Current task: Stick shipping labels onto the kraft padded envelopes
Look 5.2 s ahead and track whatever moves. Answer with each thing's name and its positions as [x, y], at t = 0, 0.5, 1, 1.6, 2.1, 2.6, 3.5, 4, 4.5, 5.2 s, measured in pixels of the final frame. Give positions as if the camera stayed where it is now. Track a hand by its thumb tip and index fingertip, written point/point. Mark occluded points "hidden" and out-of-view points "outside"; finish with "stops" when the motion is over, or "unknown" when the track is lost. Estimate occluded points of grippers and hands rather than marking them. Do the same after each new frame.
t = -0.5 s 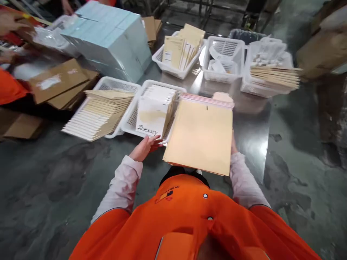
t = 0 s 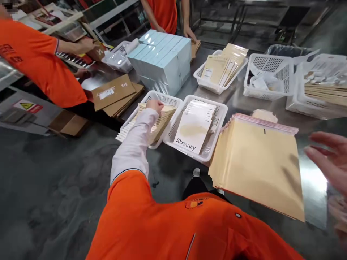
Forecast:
folded stack of shipping labels: hidden hidden [226, 119] [316, 219] outside [246, 138] [241, 137] [235, 136] [243, 134] [289, 187]
thin rubber band: hidden hidden [227, 120] [273, 140] hidden hidden hidden hidden hidden hidden
left hand: [162, 107]/[161, 108] [169, 95]/[166, 99] [212, 142]/[219, 136] [275, 138]/[259, 134] [273, 94]/[278, 86] [158, 112]/[159, 113] [147, 143]/[151, 141] [142, 139]/[146, 134] [172, 107]/[176, 104] [304, 146]/[273, 160]

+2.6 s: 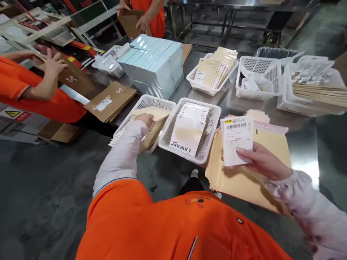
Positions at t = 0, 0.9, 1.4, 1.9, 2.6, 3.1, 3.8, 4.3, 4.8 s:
folded stack of shipping labels: [237, 141] [234, 139] [228, 139] [235, 137] [280, 188] outside outside outside [268, 225]
left hand: [152, 117]/[154, 118] [142, 149]/[147, 147] [137, 145]/[141, 139] [165, 112]/[170, 109] [291, 148]/[265, 162] outside/[310, 229] [332, 253]/[291, 235] outside [259, 155]/[262, 169]
right hand: [235, 151]/[227, 146] [230, 144]/[228, 140] [227, 147]/[225, 141] [234, 151]/[230, 138] [280, 213]/[268, 181] outside/[314, 256] outside/[295, 247] outside outside

